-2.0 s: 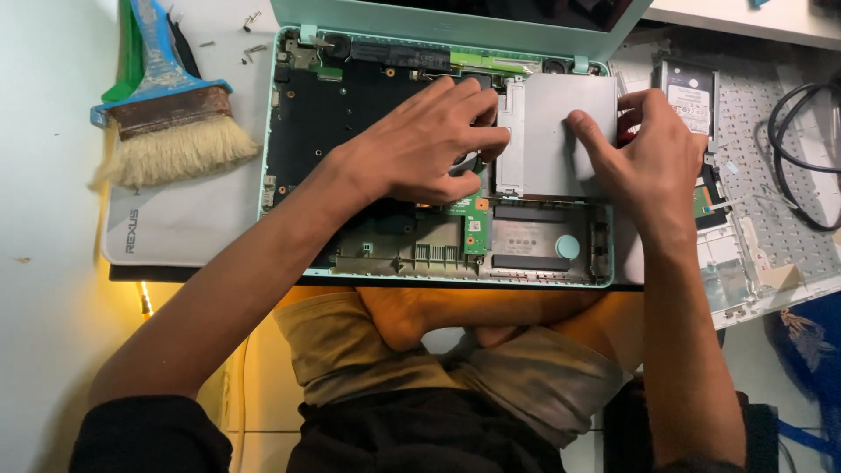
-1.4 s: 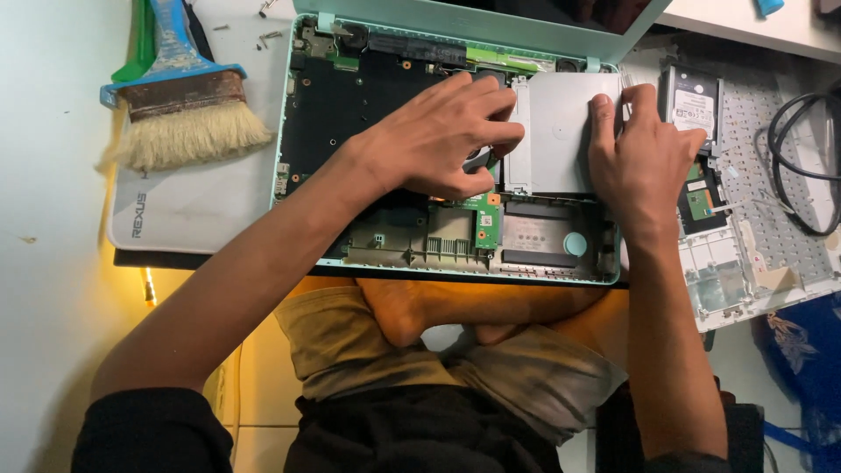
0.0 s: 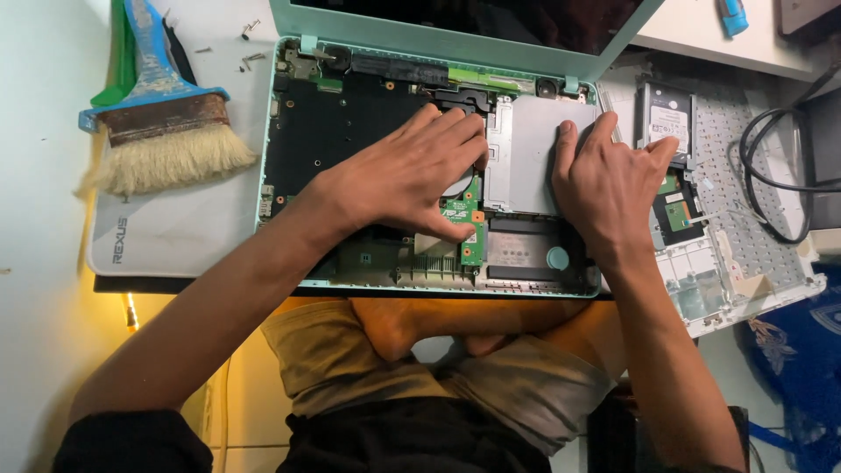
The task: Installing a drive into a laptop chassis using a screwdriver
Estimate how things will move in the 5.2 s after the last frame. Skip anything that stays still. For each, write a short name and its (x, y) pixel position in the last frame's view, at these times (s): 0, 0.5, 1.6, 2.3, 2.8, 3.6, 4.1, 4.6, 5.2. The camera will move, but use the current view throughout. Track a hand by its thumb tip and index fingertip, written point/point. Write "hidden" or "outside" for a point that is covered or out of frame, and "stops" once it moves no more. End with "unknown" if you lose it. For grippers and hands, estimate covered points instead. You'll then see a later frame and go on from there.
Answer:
silver optical drive: (541, 155) (547, 158) (551, 162) (529, 155) (538, 149) (539, 158) (535, 174) stops
orange and black screwdriver: hidden hidden hidden hidden hidden hidden (617, 201) (544, 163) (477, 152)
left hand: (466, 229)/(467, 163) (465, 264)/(481, 240) (479, 276)/(502, 243) (457, 205)/(459, 158) (463, 204)/(466, 138) (473, 204)/(459, 124) (455, 227)/(475, 197) (319, 176)/(323, 160) (339, 158)/(341, 153)
right hand: (568, 122)/(590, 153) (569, 123)/(589, 150) (553, 127)/(595, 130) (521, 137)/(585, 147) (534, 159)/(593, 138) (528, 159)/(589, 189) (593, 208)/(640, 191) (549, 168)/(551, 143) (475, 171)/(473, 144)

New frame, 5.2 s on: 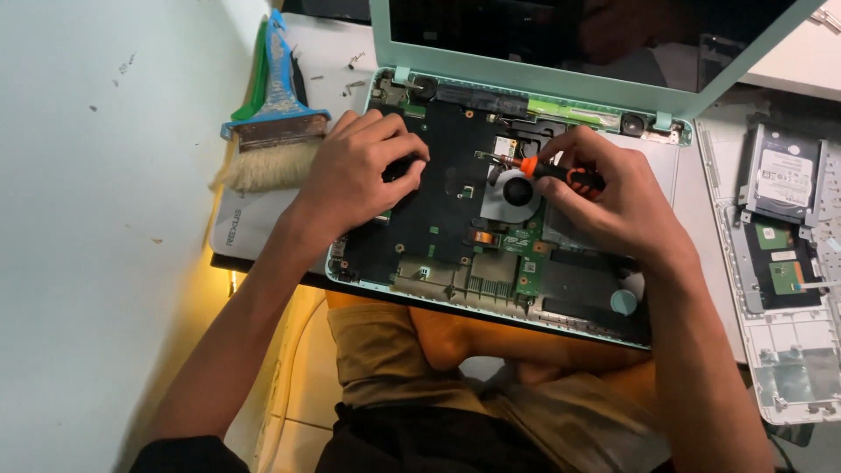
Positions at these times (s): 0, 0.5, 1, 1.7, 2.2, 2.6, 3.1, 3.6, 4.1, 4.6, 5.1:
orange and black screwdriver: (549, 171) (615, 129) (623, 160) (621, 167) (605, 173) (608, 142) (609, 141) (610, 138) (638, 175) (580, 199) (576, 195)
tiny screw: hidden (570, 82) (584, 124) (585, 128) (565, 137) (571, 94) (574, 98) (575, 91) (559, 176) (542, 220) (540, 218)
left hand: (418, 162)/(421, 158) (568, 67)/(571, 70) (574, 122)/(580, 125) (579, 131)/(578, 132) (557, 145)/(554, 142) (558, 89)/(567, 91) (562, 97)/(575, 94) (564, 93)/(570, 91) (547, 180)/(550, 170) (524, 221)/(538, 212) (521, 217)/(537, 207)
right hand: (545, 188)/(546, 163) (609, 145)/(620, 120) (584, 149)/(603, 137) (588, 139)/(587, 131) (570, 167)/(577, 129) (586, 153)/(599, 122) (584, 153)/(600, 121) (586, 144)/(597, 110) (609, 197)/(634, 148) (574, 214)/(570, 203) (562, 208)/(559, 198)

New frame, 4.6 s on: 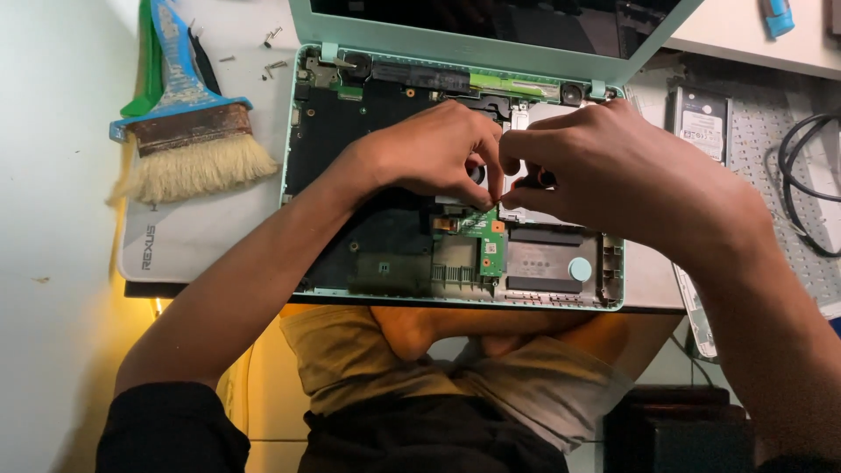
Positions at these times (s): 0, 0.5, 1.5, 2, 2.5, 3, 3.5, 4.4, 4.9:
orange and black screwdriver: (536, 179) (532, 176) (522, 161) (526, 161) (527, 157) (512, 153) (532, 150) (521, 151) (528, 159)
left hand: (480, 206)/(493, 195) (477, 202)/(491, 190) (496, 217)/(489, 200) (474, 196)/(484, 191) (505, 221)/(500, 190) (493, 189)/(505, 172) (506, 202)/(507, 189) (505, 209)/(512, 197) (502, 211)/(510, 197)
right hand: (532, 195)/(526, 185) (519, 190)/(515, 180) (498, 145)/(547, 160) (504, 166)/(544, 150) (494, 142)/(577, 168) (463, 173)/(537, 140) (505, 135)/(549, 128) (469, 157)/(591, 181) (502, 146)/(557, 151)

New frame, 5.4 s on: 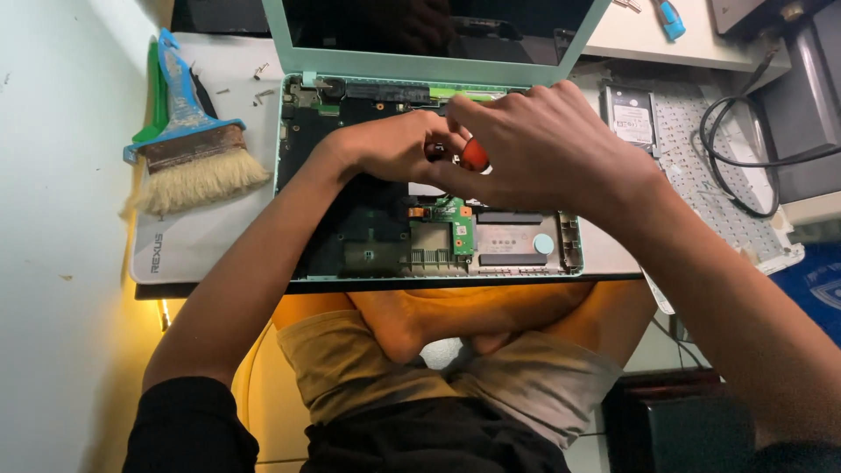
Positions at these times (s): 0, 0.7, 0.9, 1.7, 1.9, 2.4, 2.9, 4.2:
orange and black screwdriver: (473, 156) (478, 151) (468, 169) (478, 150) (474, 142) (490, 169) (472, 169) (476, 157)
left hand: (451, 188)/(467, 175) (455, 184)/(461, 178) (468, 202)/(484, 189) (463, 192)/(460, 182) (463, 197)/(473, 184) (459, 201)/(473, 185) (407, 112)/(440, 106) (306, 162)/(319, 158)
right hand: (428, 173)/(478, 129) (430, 169)/(478, 120) (439, 132)/(513, 153) (435, 182)/(494, 124) (446, 142)/(519, 169) (434, 179)/(487, 140) (470, 180)/(473, 146) (465, 177)/(489, 165)

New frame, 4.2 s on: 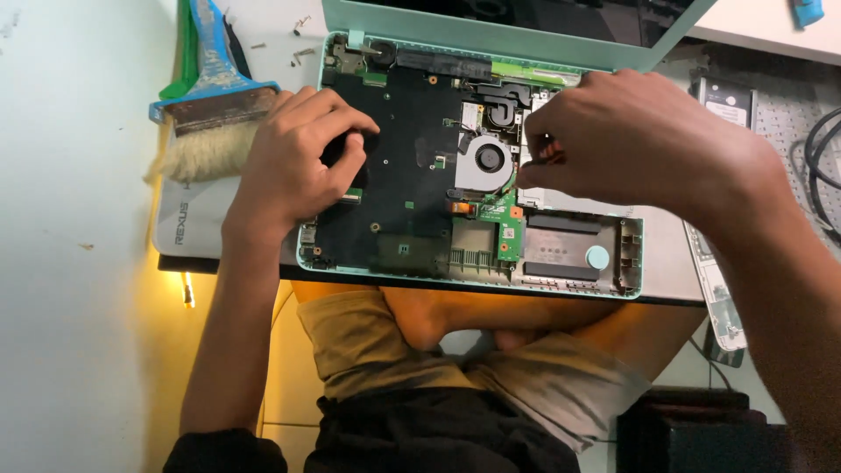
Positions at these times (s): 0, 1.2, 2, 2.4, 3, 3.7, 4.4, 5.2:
orange and black screwdriver: (544, 150) (564, 130) (553, 124) (557, 135) (581, 206) (565, 232) (551, 228) (523, 222)
tiny screw: hidden (477, 121) (483, 118) (482, 125) (512, 233) hidden hidden hidden
left hand: (356, 138)/(370, 134) (463, 119)/(467, 117) (475, 124)/(477, 121) (475, 133)/(478, 125) (500, 241)/(497, 235) (506, 254)/(507, 254) (490, 250)/(500, 246) (500, 262)/(503, 252)
right hand: (528, 171)/(556, 160) (545, 141)/(551, 119) (540, 144)/(551, 117) (543, 133)/(549, 118) (573, 222)/(569, 200) (548, 245)/(565, 232) (518, 243)/(554, 228) (500, 219)/(568, 216)

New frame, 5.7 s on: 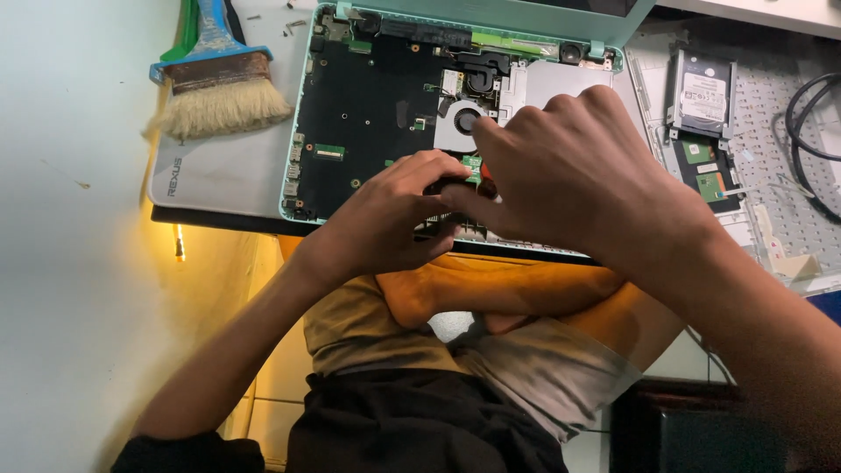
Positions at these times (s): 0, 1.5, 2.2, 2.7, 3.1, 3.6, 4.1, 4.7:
orange and black screwdriver: (486, 173) (491, 169) (485, 161) (493, 156) (499, 153) (496, 156) (493, 161) (490, 179)
left hand: (450, 226)/(463, 204) (471, 203)/(491, 173) (482, 201)/(488, 177) (505, 225)/(489, 192) (495, 203)/(494, 177) (487, 208)/(497, 191) (493, 214)/(491, 204) (500, 213)/(496, 208)
right hand: (442, 197)/(526, 169) (469, 194)/(500, 144) (489, 169)/(513, 145) (484, 129)/(560, 171) (454, 160)/(561, 175) (501, 172)/(531, 153) (457, 153)/(542, 168) (510, 159)/(551, 161)

